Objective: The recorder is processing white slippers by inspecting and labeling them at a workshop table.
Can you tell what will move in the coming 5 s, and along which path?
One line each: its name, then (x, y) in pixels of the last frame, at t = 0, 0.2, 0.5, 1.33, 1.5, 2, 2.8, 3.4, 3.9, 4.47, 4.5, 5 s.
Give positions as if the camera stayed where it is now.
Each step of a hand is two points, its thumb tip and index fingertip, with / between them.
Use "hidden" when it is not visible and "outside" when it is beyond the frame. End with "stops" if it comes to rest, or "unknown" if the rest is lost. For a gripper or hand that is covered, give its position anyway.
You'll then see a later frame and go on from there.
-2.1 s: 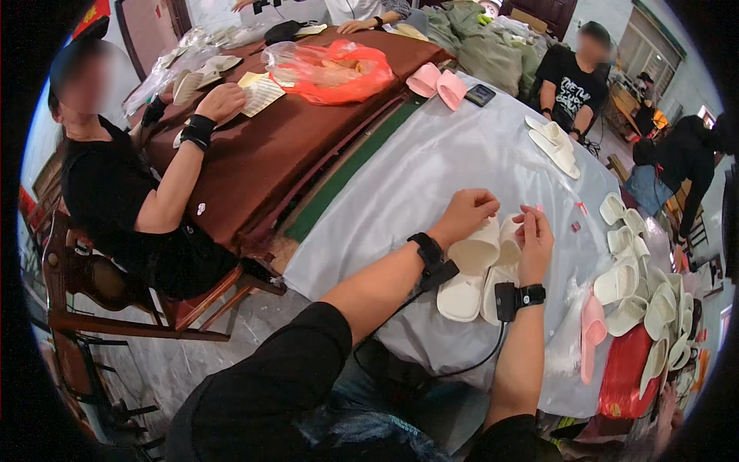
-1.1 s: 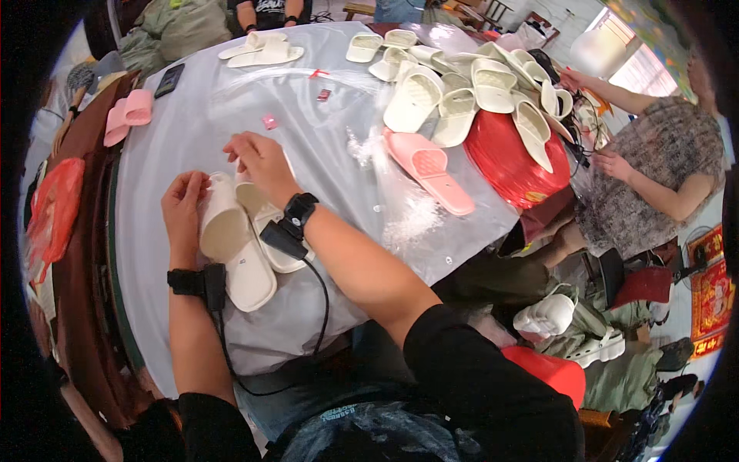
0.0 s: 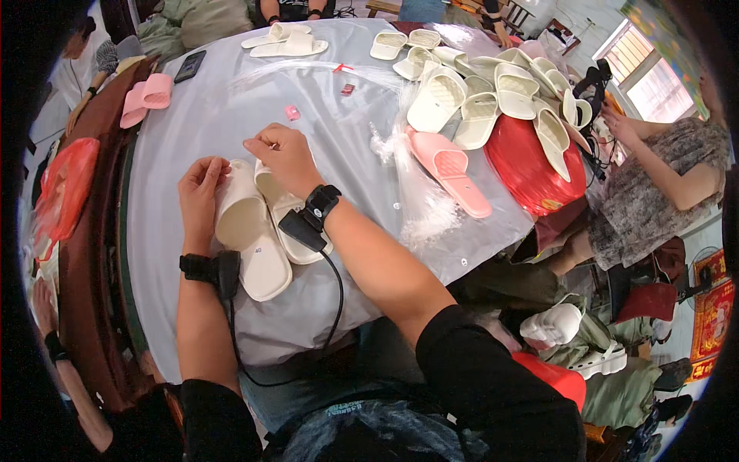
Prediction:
left hand: (217, 159)/(225, 164) (218, 159)/(225, 164) (219, 160)/(226, 164) (221, 160)/(228, 164) (221, 160)/(229, 164) (225, 160)/(232, 165) (231, 160)/(238, 163) (229, 159)/(236, 161) (231, 159)/(237, 162) (234, 161)/(240, 163) stops
right hand: (248, 144)/(256, 153) (249, 146)/(257, 153) (250, 145)/(258, 154) (253, 145)/(263, 155) (254, 145)/(263, 155) (257, 145)/(265, 154) (266, 142)/(278, 157) (264, 142)/(274, 156) (267, 140)/(269, 154) (271, 139)/(275, 151) stops

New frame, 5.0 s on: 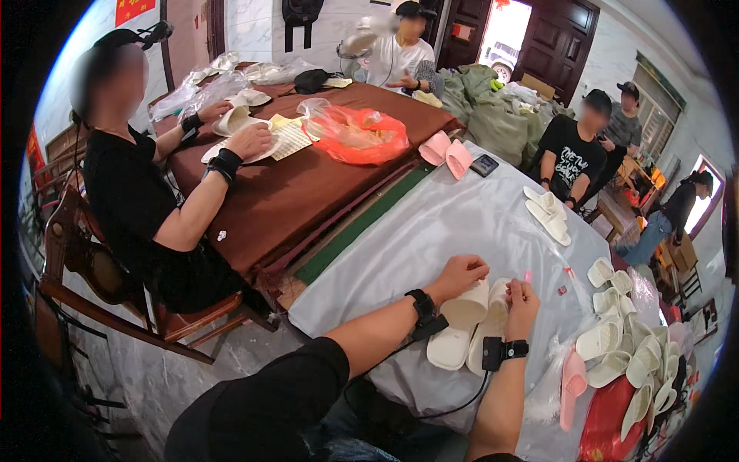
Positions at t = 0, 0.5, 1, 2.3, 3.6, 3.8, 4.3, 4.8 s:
left hand: (487, 269)/(486, 274) (487, 270)/(486, 273) (487, 269)/(485, 273) (483, 255)/(486, 261) (472, 252)/(477, 253) (468, 254)/(473, 254) (467, 257)/(473, 255) (300, 150)/(308, 142)
right hand: (517, 281)/(508, 289) (515, 281)/(508, 290) (515, 281)/(508, 289) (508, 283)/(514, 265) (371, 151)/(367, 145) (366, 168)/(363, 167) (370, 134)/(365, 126) (361, 133)/(360, 135)

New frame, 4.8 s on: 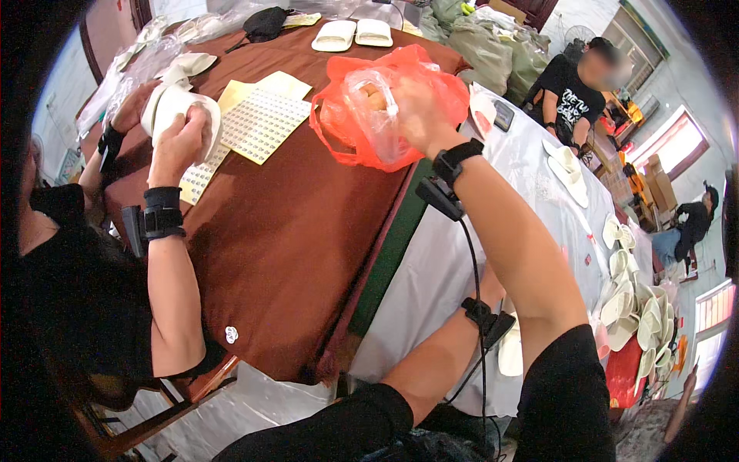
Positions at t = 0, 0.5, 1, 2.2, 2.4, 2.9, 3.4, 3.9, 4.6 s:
yellow dumpling: hidden hidden hidden (571, 265) (569, 300) (575, 337) (579, 348) (592, 442) outside
left hand: (294, 143)/(304, 128) (185, 118)/(194, 104) (441, 191)/(451, 183) (518, 237)/(520, 241) (516, 235)/(517, 240) stops
right hand: (383, 99)/(378, 99) (371, 106)/(369, 107) (380, 130)/(377, 99) (576, 280)/(562, 257) (573, 313)/(565, 297) (564, 352)/(572, 340) (577, 361)/(577, 345) (599, 440)/(573, 434) outside/(566, 461)

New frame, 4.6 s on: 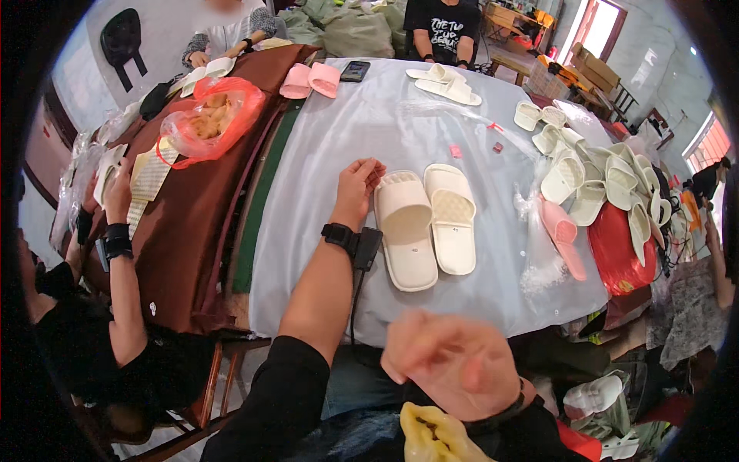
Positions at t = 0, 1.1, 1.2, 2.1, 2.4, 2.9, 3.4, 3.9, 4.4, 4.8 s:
left hand: (371, 159)/(376, 163) (370, 158)/(375, 162) (370, 158)/(375, 162) (371, 156)/(376, 159) (371, 157)/(375, 160) (368, 159)/(372, 160) (350, 156)/(354, 152) (347, 153)/(351, 152) (348, 159)/(354, 163) (355, 162)/(359, 168)
right hand: (496, 391)/(398, 379) (538, 288)/(450, 274) (510, 233)/(449, 218) (507, 239)/(480, 221) (515, 243)/(490, 226) (473, 291)/(455, 283) (531, 329)/(516, 322) (514, 367)/(519, 367) (543, 347)/(547, 346) (544, 344)/(546, 347)

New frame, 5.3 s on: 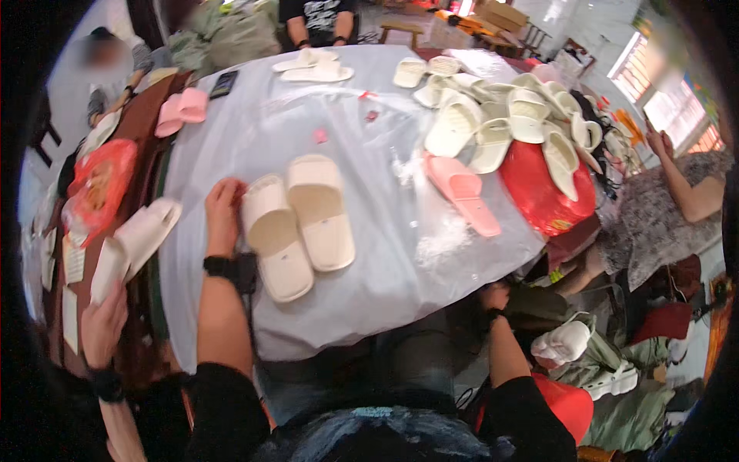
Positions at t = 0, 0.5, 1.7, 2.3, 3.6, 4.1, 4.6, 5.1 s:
left hand: (232, 180)/(239, 183) (181, 168)/(195, 162) (277, 330)/(287, 330) (282, 328)/(291, 320) (309, 331)/(313, 324) stops
right hand: (480, 292)/(492, 283) (528, 264)/(539, 250) (424, 305)/(394, 293) (438, 248)/(428, 233) (466, 259)/(456, 246) stops

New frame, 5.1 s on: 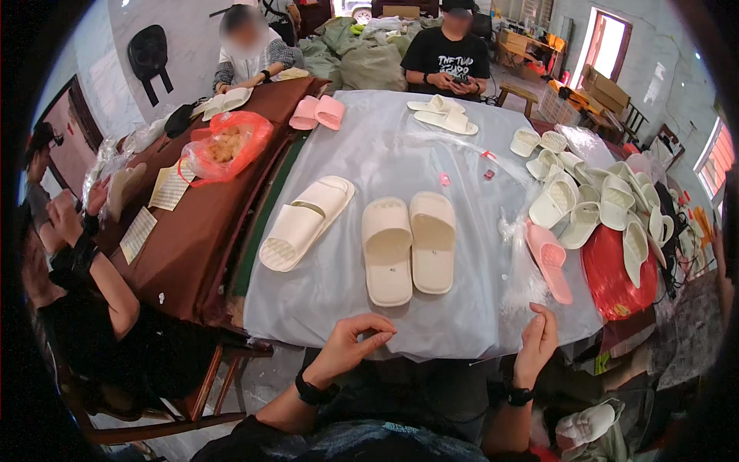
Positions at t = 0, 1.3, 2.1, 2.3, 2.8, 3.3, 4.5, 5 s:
left hand: (389, 336)/(392, 332) (363, 311)/(365, 305) (361, 309)/(364, 302) (361, 308)/(363, 302) (358, 307)/(361, 302) stops
right hand: (539, 316)/(531, 307) (579, 201)/(567, 190) (500, 266)/(510, 244) (522, 282)/(535, 263) (575, 331)/(581, 328) (552, 344)/(539, 332) (572, 359)/(580, 360) (589, 363)/(588, 365)

